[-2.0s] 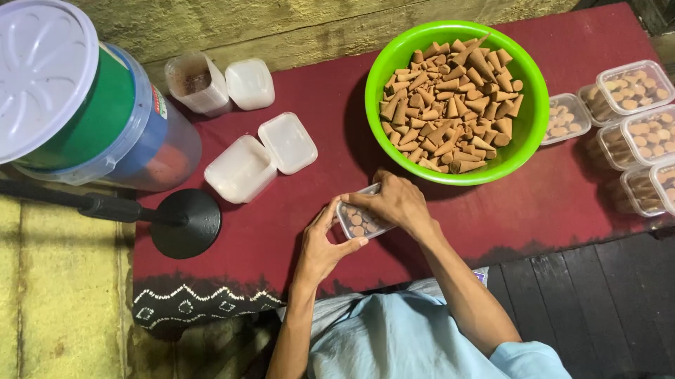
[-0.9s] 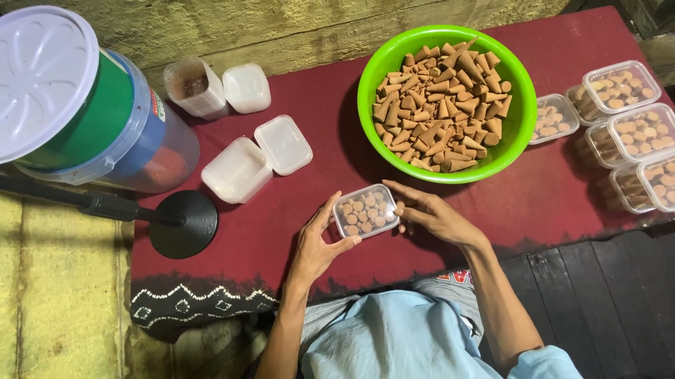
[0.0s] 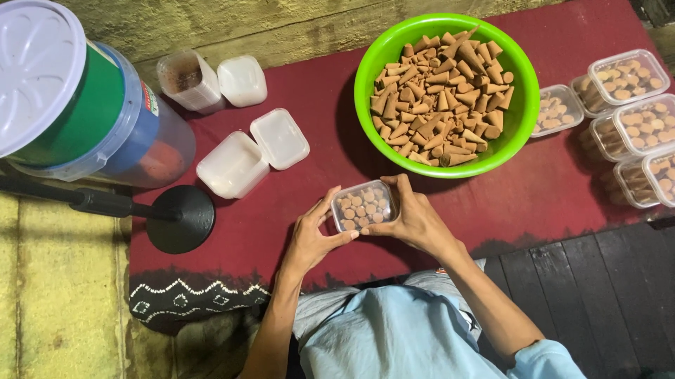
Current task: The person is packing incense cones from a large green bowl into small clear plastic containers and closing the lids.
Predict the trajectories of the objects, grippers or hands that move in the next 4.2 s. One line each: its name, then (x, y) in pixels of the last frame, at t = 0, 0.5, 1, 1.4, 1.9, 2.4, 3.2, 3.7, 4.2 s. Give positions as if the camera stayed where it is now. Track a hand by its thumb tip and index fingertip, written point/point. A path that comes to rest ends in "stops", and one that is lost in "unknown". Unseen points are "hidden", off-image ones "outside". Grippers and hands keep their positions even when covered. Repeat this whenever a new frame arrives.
left hand: (357, 238)/(339, 185) (373, 227)/(336, 179) (357, 236)/(337, 183) (347, 228)/(340, 185) (332, 202)/(340, 185) (336, 187)/(342, 183) (345, 186)/(340, 181) (350, 185)/(348, 175) (331, 214)/(333, 189)
right hand: (364, 234)/(382, 182) (387, 224)/(385, 177) (394, 223)/(389, 180) (395, 216)/(387, 182) (388, 194)/(383, 174) (372, 181)/(376, 173) (382, 182)/(382, 175) (381, 181)/(387, 202) (384, 184)/(385, 201)

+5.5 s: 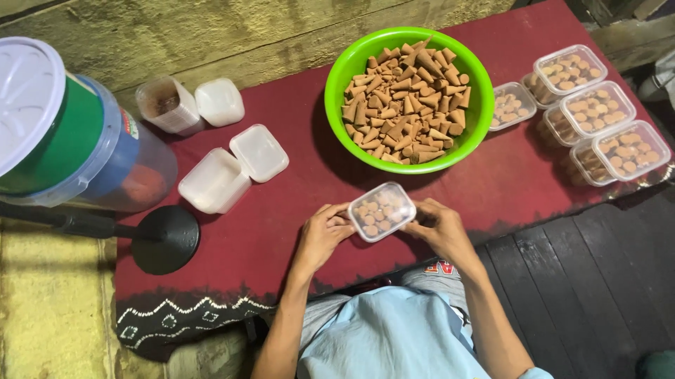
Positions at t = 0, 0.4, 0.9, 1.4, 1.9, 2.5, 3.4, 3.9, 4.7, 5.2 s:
clear lidded container filled with incense cones: (382, 212) (439, 201) (478, 183) (511, 161) (546, 118) (529, 97) (525, 95) (522, 96) (520, 92) (518, 90)
left hand: (355, 231)/(353, 203) (402, 208)/(412, 209) (456, 195)/(451, 196) (486, 171)/(483, 171) (517, 174)/(509, 128) (525, 181)/(515, 124) (495, 166)/(474, 129) (483, 167)/(461, 137) (524, 162)/(501, 109) (526, 157)/(497, 105)
right hand: (396, 228)/(399, 211) (480, 208)/(470, 203) (499, 196)/(495, 198) (523, 175)/(518, 180) (558, 135)/(554, 139) (542, 114)/(534, 120) (538, 110)/(530, 118) (537, 108)/(529, 117) (537, 103)/(546, 101) (527, 101)/(537, 103)

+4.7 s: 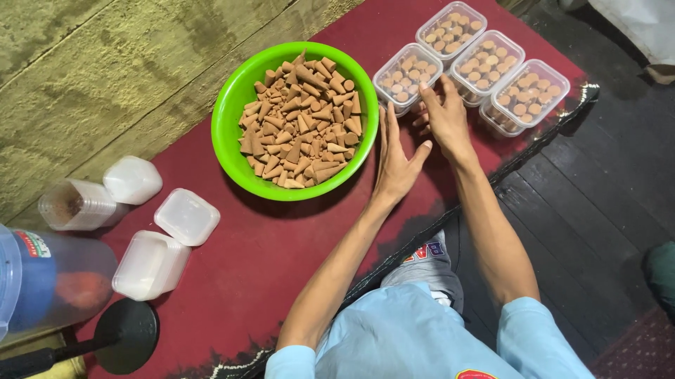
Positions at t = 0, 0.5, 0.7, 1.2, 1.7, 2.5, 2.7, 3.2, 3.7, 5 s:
clear open plastic container: (145, 265) (145, 265) (145, 265) (145, 265) (145, 265) (145, 265) (145, 265) (145, 267) (153, 258) (253, 256)
left hand: (430, 145)/(390, 101) (429, 141)/(386, 98) (429, 141)/(386, 98) (426, 145)/(387, 99) (415, 180)/(381, 139) (199, 310)/(177, 292) (137, 330)/(117, 319) (127, 303)/(106, 295) (133, 298)/(111, 288) (219, 288)/(213, 264)
right hand: (424, 83)/(437, 73) (415, 83)/(431, 78) (415, 83)/(431, 81) (416, 81)/(430, 80) (433, 117)/(428, 118) (256, 261)/(251, 257) (194, 267)/(200, 263) (142, 246)/(150, 235) (163, 235)/(163, 226) (260, 247)/(256, 230)

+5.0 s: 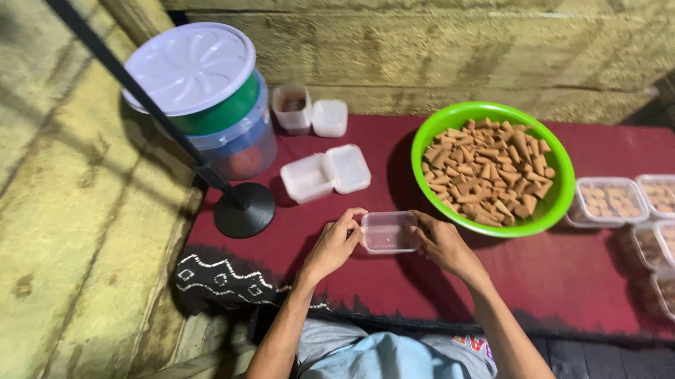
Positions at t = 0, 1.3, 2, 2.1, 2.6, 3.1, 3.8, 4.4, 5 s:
clear open plastic container: (389, 232) (400, 243) stops
left hand: (358, 233)/(367, 213) (373, 231)/(381, 225) (428, 180)/(436, 170) (454, 174)/(462, 165) (453, 181)/(466, 169) (454, 181)/(459, 162) (454, 180)/(462, 163) (452, 177)/(463, 165) (459, 165)/(469, 151)
right hand: (414, 229)/(410, 216) (428, 239)/(421, 236) (520, 206)/(523, 197) (520, 197)/(522, 186) (499, 204)/(509, 183) (507, 182)/(518, 172) (482, 180)/(483, 170) (502, 191)/(508, 182) (506, 184)/(507, 174)

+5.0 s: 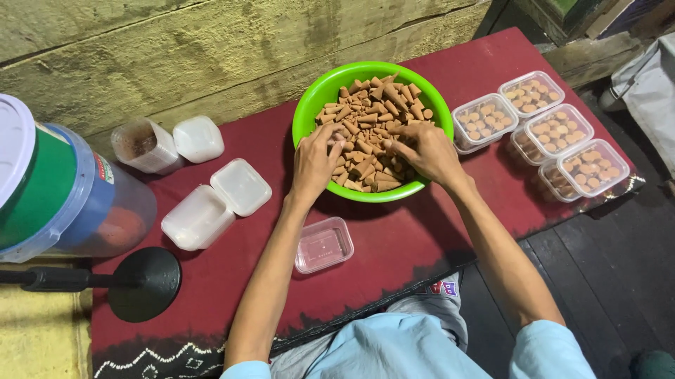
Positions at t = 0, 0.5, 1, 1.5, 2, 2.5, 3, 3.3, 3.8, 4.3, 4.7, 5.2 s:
left hand: (341, 144)/(344, 127) (325, 139)/(332, 123) (326, 135)/(325, 129) (309, 124)/(314, 103) (326, 134)/(330, 121) (326, 137)/(327, 118) (328, 156)/(330, 133) (332, 142)/(325, 122) (337, 172)/(350, 148) (331, 153)/(343, 141) (337, 159)/(342, 152) (333, 165)/(330, 158)
right hand: (391, 145)/(389, 135) (386, 109)/(389, 103) (379, 128)/(370, 113) (357, 116)/(344, 105) (377, 130)/(371, 119) (358, 131)/(358, 123) (376, 134)/(373, 122) (401, 139)/(401, 136) (401, 142)/(399, 133) stops

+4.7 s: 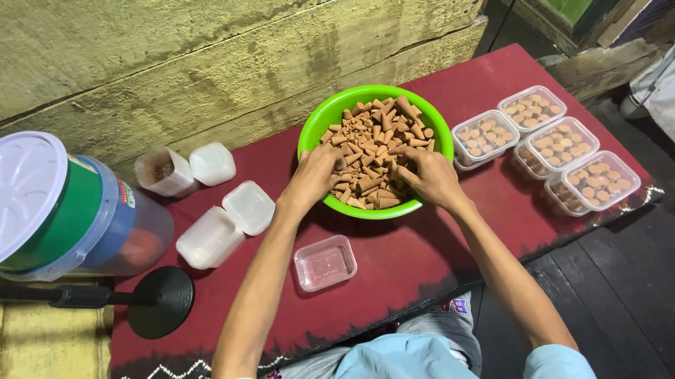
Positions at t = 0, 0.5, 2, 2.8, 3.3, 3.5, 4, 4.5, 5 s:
left hand: (338, 180)/(342, 174) (335, 186)/(332, 179) (306, 262)/(300, 262) (303, 263)/(300, 261) (302, 250)/(298, 247) (327, 214)/(325, 206) (343, 178)/(343, 165) (346, 192)/(346, 176) (340, 181)/(331, 170)
right hand: (397, 168)/(393, 155) (397, 169)/(392, 154) (322, 262)/(327, 261) (317, 261)/(320, 260) (343, 245)/(339, 235) (398, 187)/(402, 181) (375, 180)/(375, 172) (382, 191)/(378, 186) (369, 198)/(368, 194)

